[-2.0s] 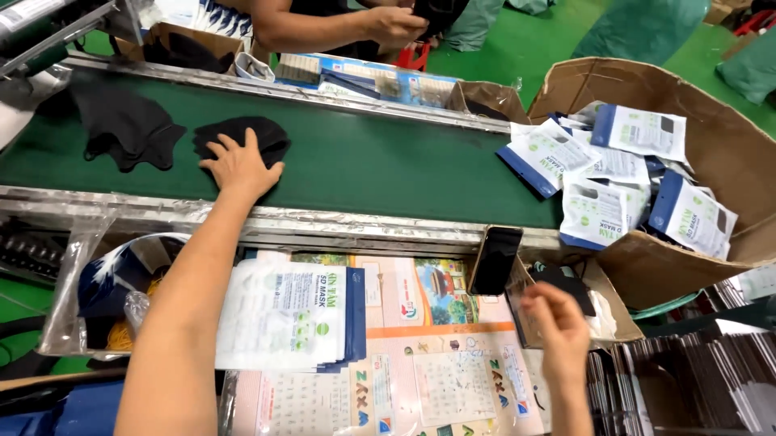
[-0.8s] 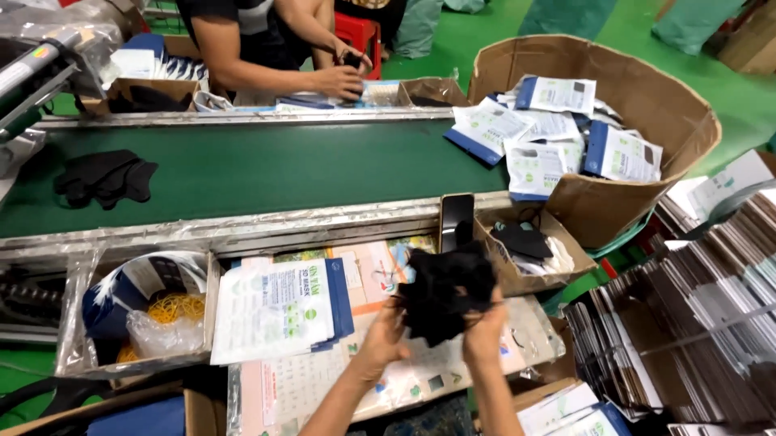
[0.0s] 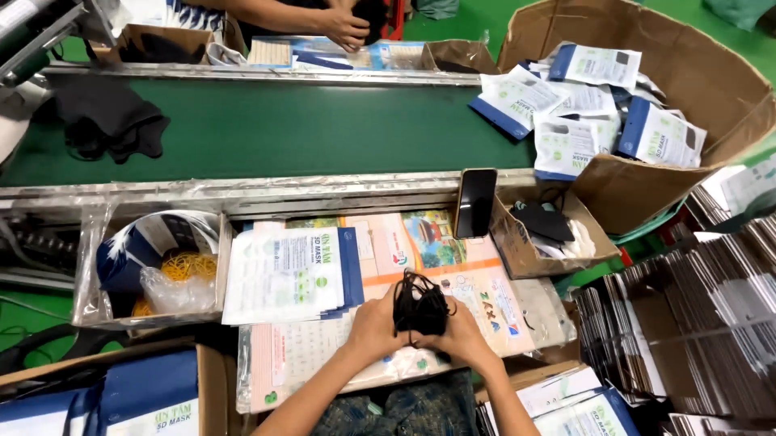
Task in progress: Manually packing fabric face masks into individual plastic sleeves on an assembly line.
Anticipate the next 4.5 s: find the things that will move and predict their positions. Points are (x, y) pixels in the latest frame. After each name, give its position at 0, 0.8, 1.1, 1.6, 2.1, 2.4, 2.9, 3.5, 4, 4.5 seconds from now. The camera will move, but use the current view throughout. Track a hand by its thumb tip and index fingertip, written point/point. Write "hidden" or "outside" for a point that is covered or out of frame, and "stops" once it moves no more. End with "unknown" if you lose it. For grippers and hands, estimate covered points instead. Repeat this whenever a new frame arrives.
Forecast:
stack of black fabric masks: (421, 308) (451, 298) (431, 300) (429, 297) (436, 278) hidden hidden hidden hidden hidden
white and blue plastic mask sleeve: (289, 274) (291, 281) (335, 272) (334, 265) (393, 269) (400, 292) (417, 322) (419, 312) (563, 115) (580, 128)
stack of black fabric masks: (112, 127) (112, 127) (112, 127) (112, 127) (112, 127) (112, 127) (112, 127) (112, 127) (112, 127) (231, 114)
left hand: (423, 341)/(409, 278) (361, 266)/(346, 262) (384, 288)/(380, 274) (377, 274)/(373, 271) (404, 275)/(401, 232) (441, 315)/(449, 278) (433, 315)/(437, 290) (437, 278)/(438, 270) (363, 158)/(337, 109) (249, 135)/(241, 111)
right hand: (418, 344)/(426, 306) (439, 313)/(447, 292) (423, 315)/(430, 296) (422, 316)/(428, 299) (426, 292)/(441, 269) (450, 315)/(451, 307) (447, 320)/(442, 308) (454, 286)/(459, 281) (609, 177)/(598, 173) (460, 232)/(459, 221)

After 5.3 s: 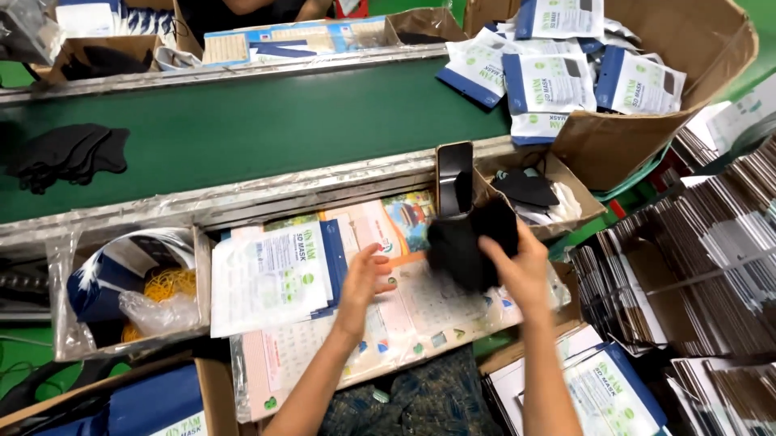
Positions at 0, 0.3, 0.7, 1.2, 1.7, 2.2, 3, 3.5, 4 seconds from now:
stack of black fabric masks: (470, 246) (428, 251) (416, 288) (427, 321) (452, 267) (430, 282) hidden hidden hidden
white and blue plastic mask sleeve: (276, 276) (276, 276) (276, 276) (276, 276) (335, 267) (328, 265) (399, 265) (410, 305) (441, 274)
left hand: (369, 262)/(377, 245) (434, 302)/(426, 262) (420, 319)/(395, 267) (406, 327)/(403, 318) (387, 273)/(379, 256) (378, 265)/(375, 260) (438, 283)/(439, 247) (441, 287)/(438, 263) (457, 266)/(452, 259)
right hand: (479, 243)/(492, 215) (443, 252)/(457, 230) (422, 317)/(429, 272) (418, 308)/(418, 262) (435, 279)/(446, 259) (420, 295)/(427, 271) (447, 287)/(450, 279) (450, 291)/(441, 281) (467, 263)/(470, 262)

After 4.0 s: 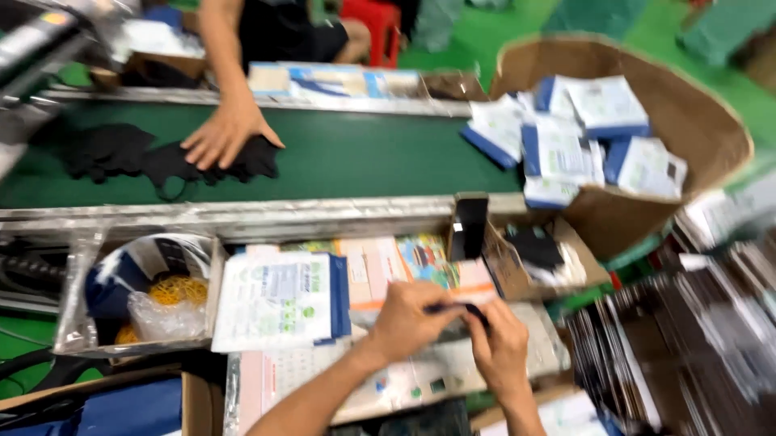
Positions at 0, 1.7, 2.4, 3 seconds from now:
white and blue plastic mask sleeve: (446, 317) (660, 171) hidden hidden
left hand: (459, 313)/(455, 305) (436, 318)/(440, 300) (331, 133)/(321, 101) (284, 170)/(273, 125)
right hand: (468, 312)/(471, 312) (599, 215)/(598, 200) (450, 298)/(455, 285) (417, 299)/(415, 291)

